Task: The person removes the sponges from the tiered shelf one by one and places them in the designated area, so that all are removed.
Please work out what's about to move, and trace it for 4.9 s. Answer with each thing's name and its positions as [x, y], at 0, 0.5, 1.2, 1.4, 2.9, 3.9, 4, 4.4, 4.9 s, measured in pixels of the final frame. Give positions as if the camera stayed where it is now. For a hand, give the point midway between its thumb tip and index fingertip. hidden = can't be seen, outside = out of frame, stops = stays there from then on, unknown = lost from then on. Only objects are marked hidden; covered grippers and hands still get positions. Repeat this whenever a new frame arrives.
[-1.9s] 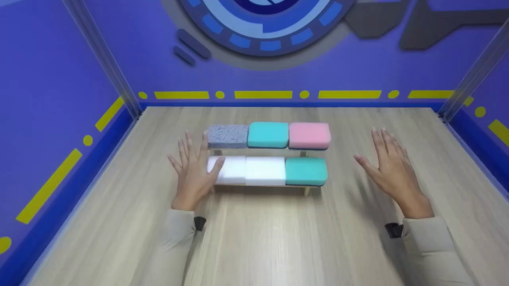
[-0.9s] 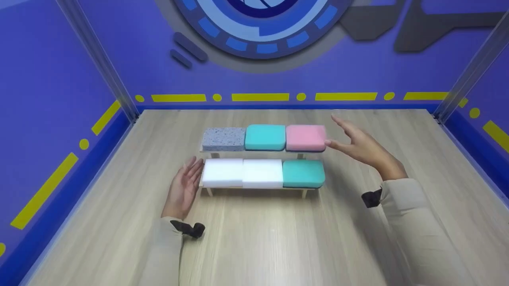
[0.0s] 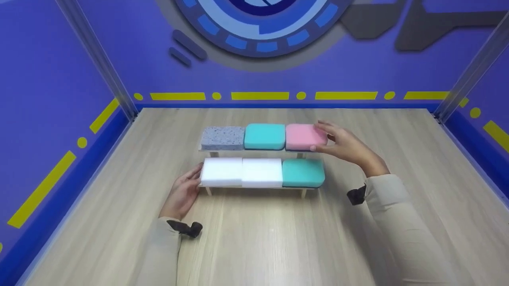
pink sponge: [306, 137] [306, 136] [313, 135] [317, 135] [340, 144] [338, 155] stops
right hand: [316, 140] [316, 141] [323, 140] [327, 139] [350, 149] [347, 158] [347, 158] [345, 158] [349, 152]

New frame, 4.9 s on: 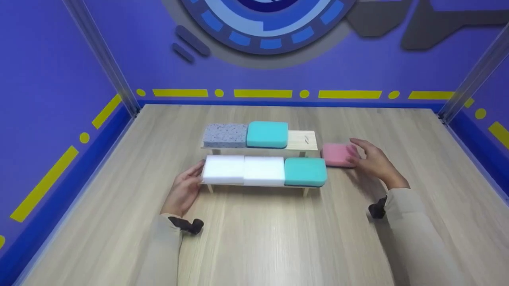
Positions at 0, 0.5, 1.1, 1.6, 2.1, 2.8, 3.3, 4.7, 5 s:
right hand: [352, 151] [350, 143] [335, 132] [315, 130] [300, 130] [285, 133] [279, 136] [286, 133] [290, 132]

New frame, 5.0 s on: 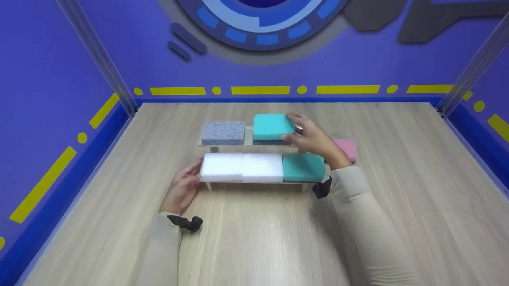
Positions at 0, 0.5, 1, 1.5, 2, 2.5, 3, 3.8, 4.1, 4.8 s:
teal sponge: [274, 127] [283, 126] [294, 126] [307, 127] [316, 127] [327, 127] [340, 128] [355, 134] [360, 135] [371, 140]
right hand: [287, 128] [296, 127] [307, 127] [320, 129] [329, 128] [340, 130] [352, 131] [369, 136] [373, 137] [385, 142]

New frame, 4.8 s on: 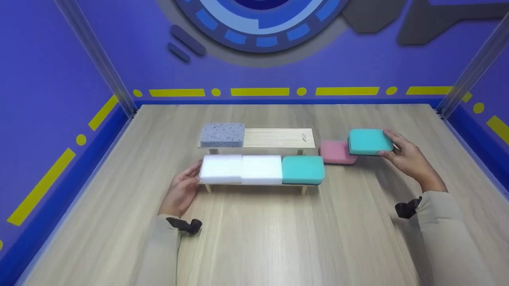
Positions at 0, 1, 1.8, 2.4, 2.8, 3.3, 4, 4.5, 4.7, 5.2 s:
teal sponge: [371, 141] [380, 147] [379, 152] [377, 155] stops
right hand: [384, 144] [393, 149] [391, 153] [389, 158] [387, 159] [388, 159] [382, 152] [368, 141] [362, 138] [345, 131]

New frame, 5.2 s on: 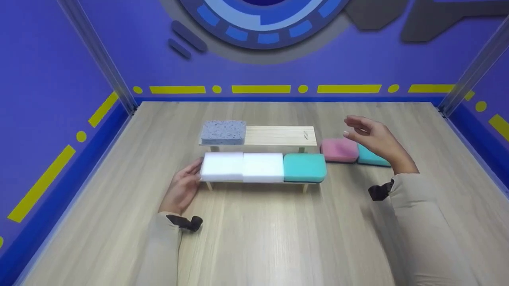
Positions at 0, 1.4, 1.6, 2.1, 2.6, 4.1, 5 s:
gray speckled sponge: [224, 132] [224, 132] [224, 132] [224, 132] [224, 132] [225, 133] [238, 131]
right hand: [347, 129] [290, 120] [281, 122] [260, 126] [249, 129] [241, 136] [255, 133]

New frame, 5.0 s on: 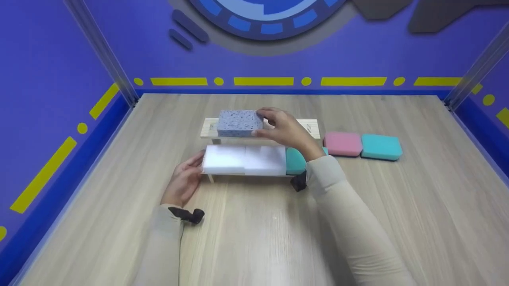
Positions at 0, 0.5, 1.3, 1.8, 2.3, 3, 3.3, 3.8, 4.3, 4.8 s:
gray speckled sponge: [240, 123] [249, 122] [266, 122] [277, 123] [288, 124] [307, 127] [315, 128] [329, 131] [340, 134] [349, 137]
right hand: [258, 126] [266, 125] [285, 125] [295, 127] [307, 129] [327, 133] [336, 135] [349, 138] [361, 141] [368, 146]

